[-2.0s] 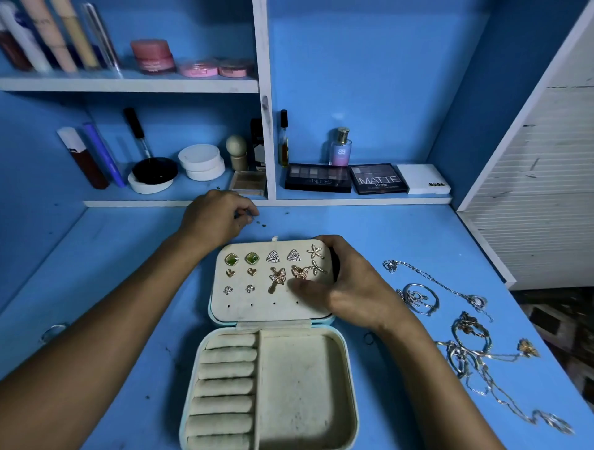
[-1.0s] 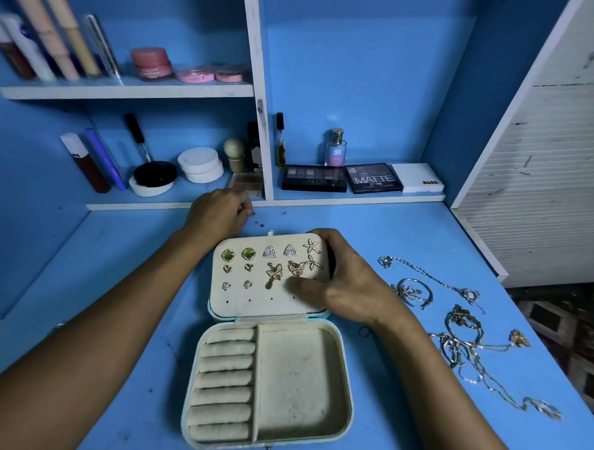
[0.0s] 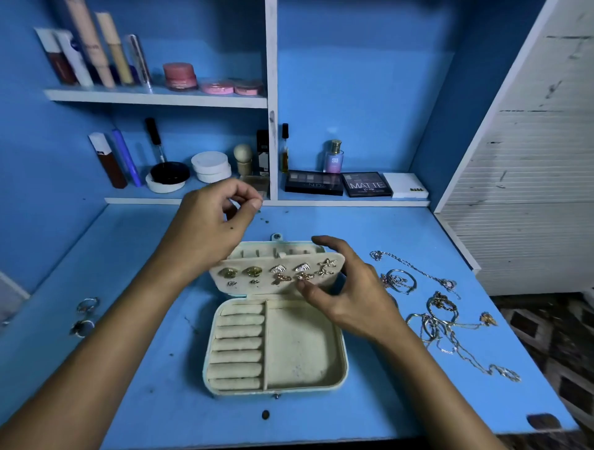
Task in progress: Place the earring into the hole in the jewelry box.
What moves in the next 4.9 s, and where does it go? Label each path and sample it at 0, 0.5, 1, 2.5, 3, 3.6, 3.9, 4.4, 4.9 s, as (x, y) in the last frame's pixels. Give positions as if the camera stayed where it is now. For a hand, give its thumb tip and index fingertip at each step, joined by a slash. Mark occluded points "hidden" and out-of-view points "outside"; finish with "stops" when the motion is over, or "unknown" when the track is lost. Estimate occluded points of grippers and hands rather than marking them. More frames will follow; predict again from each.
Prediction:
cream earring panel of the jewelry box: (277, 275) (279, 307) (275, 313) stops
left hand: (258, 200)/(261, 203) (250, 242)/(253, 246) (264, 253)/(267, 257) (301, 288)/(302, 292) (301, 292)/(304, 295) (303, 291)/(306, 294) (304, 294)/(307, 296) (308, 300)/(308, 302) (303, 296)/(304, 300)
right hand: (298, 284)/(311, 240) (306, 308)/(302, 285) (302, 315)/(299, 283) (301, 309)/(296, 291) stops

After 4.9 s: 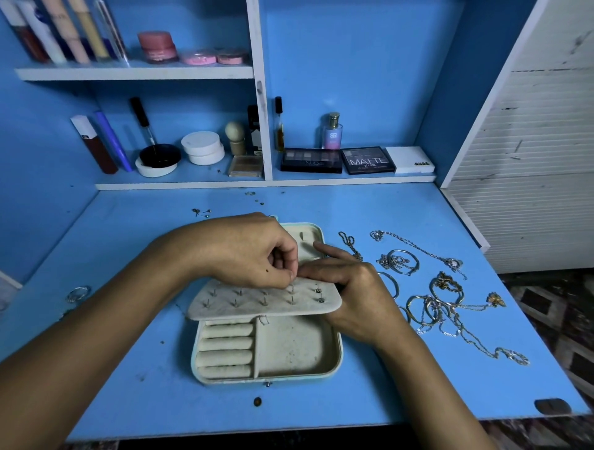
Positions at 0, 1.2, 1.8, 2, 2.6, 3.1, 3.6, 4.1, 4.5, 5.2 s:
cream earring panel of the jewelry box: (265, 298) (265, 298) (265, 299) (265, 297) (267, 287) (264, 253) (267, 241) (270, 242) (270, 246) (271, 248)
left hand: (294, 280)/(296, 284) (293, 285)/(297, 288) (287, 272)/(286, 266) (252, 305)/(260, 273) (232, 305)/(231, 271) (226, 224)/(223, 226) (211, 204)/(219, 202) (216, 233)/(221, 230) (217, 240)/(219, 237) (217, 239)/(219, 235)
right hand: (294, 291)/(287, 276) (295, 292)/(290, 277) (297, 296)/(291, 272) (299, 297)/(294, 271) (302, 293)/(293, 267) (312, 277)/(307, 237) (328, 246)/(312, 226) (325, 240)/(314, 225) (324, 243)/(317, 230) (279, 186)/(274, 187)

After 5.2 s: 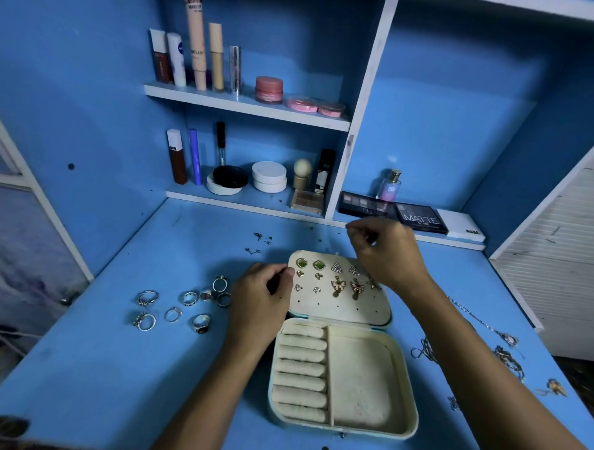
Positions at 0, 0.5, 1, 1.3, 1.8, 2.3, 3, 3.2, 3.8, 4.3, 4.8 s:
small silver stud earring: (269, 239) (269, 239) (267, 236) (271, 235) (324, 223) (383, 261) (382, 288) (376, 296) (375, 296) (375, 296) hidden
right hand: (354, 231)/(347, 231) (282, 231)/(278, 229) (274, 235)/(269, 234) (277, 233)/(272, 234) (329, 224)/(325, 223) (386, 266)/(385, 265) (386, 296)/(385, 295) (381, 298)/(379, 296) (379, 299)/(374, 296) (378, 299)/(377, 292) (373, 290)/(386, 257)

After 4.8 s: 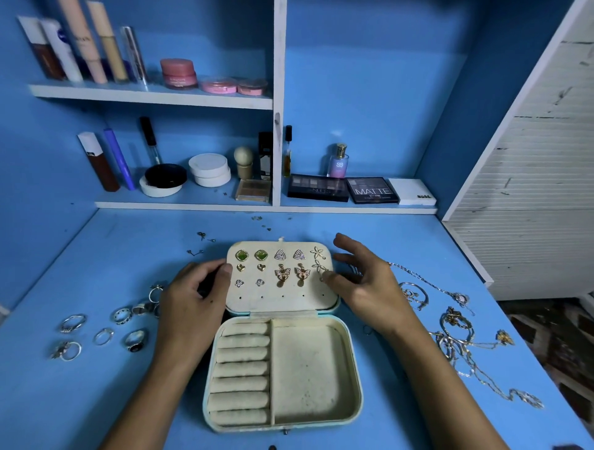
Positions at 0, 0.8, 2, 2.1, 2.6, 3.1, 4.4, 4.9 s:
cream earring panel of the jewelry box: (281, 276) (281, 276) (282, 275) (281, 274) (283, 271) (283, 287) (280, 336) (280, 340)
left hand: (226, 267)/(233, 262) (228, 237)/(234, 238) (263, 226)/(265, 226) (261, 225)/(262, 225) (239, 216)/(242, 214) (255, 210)/(257, 209) (325, 295)/(327, 293) (332, 309)/(335, 305)
right hand: (320, 274)/(332, 237) (321, 277)/(321, 254) (320, 277)/(321, 252) (319, 277)/(322, 251) (322, 273)/(331, 245) (332, 298)/(351, 285) (343, 328)/(349, 316) (343, 329)/(349, 316)

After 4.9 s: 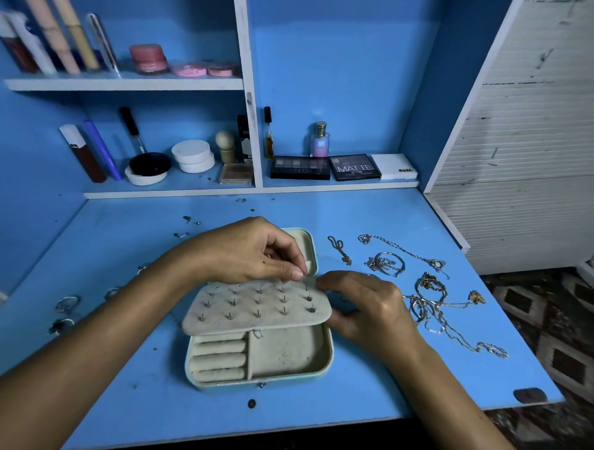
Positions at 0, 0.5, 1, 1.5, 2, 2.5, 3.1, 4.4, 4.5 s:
cream earring panel of the jewelry box: (257, 307) (257, 307) (256, 308) (256, 305) (256, 304) (257, 305) (256, 304) (259, 253) (260, 249)
left hand: (303, 275)/(306, 272) (308, 282)/(311, 281) (310, 281)/(312, 280) (310, 284)/(315, 283) (310, 279)/(314, 280) (308, 286)/(313, 289) (304, 285)/(311, 287) (203, 199)/(219, 209) (195, 204)/(214, 215)
right hand: (317, 294)/(323, 282) (317, 293)/(322, 282) (317, 293)/(322, 283) (316, 291)/(321, 283) (317, 292)/(323, 283) (317, 292)/(321, 283) (316, 290)/(322, 282) (306, 261)/(314, 260) (303, 257)/(314, 257)

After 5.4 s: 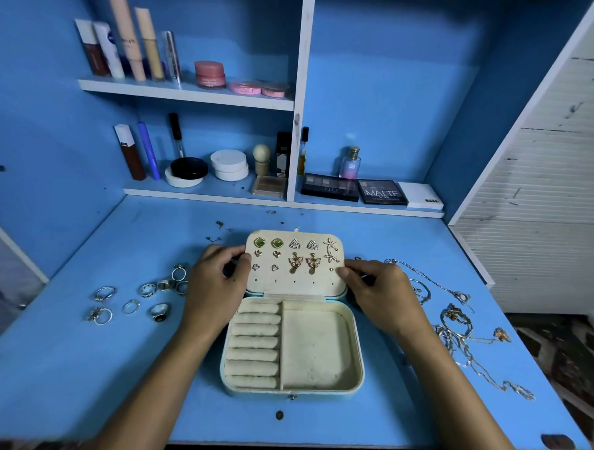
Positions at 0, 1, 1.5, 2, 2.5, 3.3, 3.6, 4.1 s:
cream earring panel of the jewelry box: (294, 264) (296, 266) (285, 267) (281, 269) (283, 267) (294, 266) stops
small silver stud earring: (218, 238) (218, 238) (218, 238) (208, 239) (214, 220) (312, 225) (329, 250) (336, 266)
right hand: (342, 268)/(336, 265) (282, 211)/(279, 210) (214, 226)/(215, 225) (206, 238)/(207, 235) (213, 217)/(213, 217) (319, 228)/(312, 226) (340, 255)/(331, 251) (341, 275)/(336, 270)

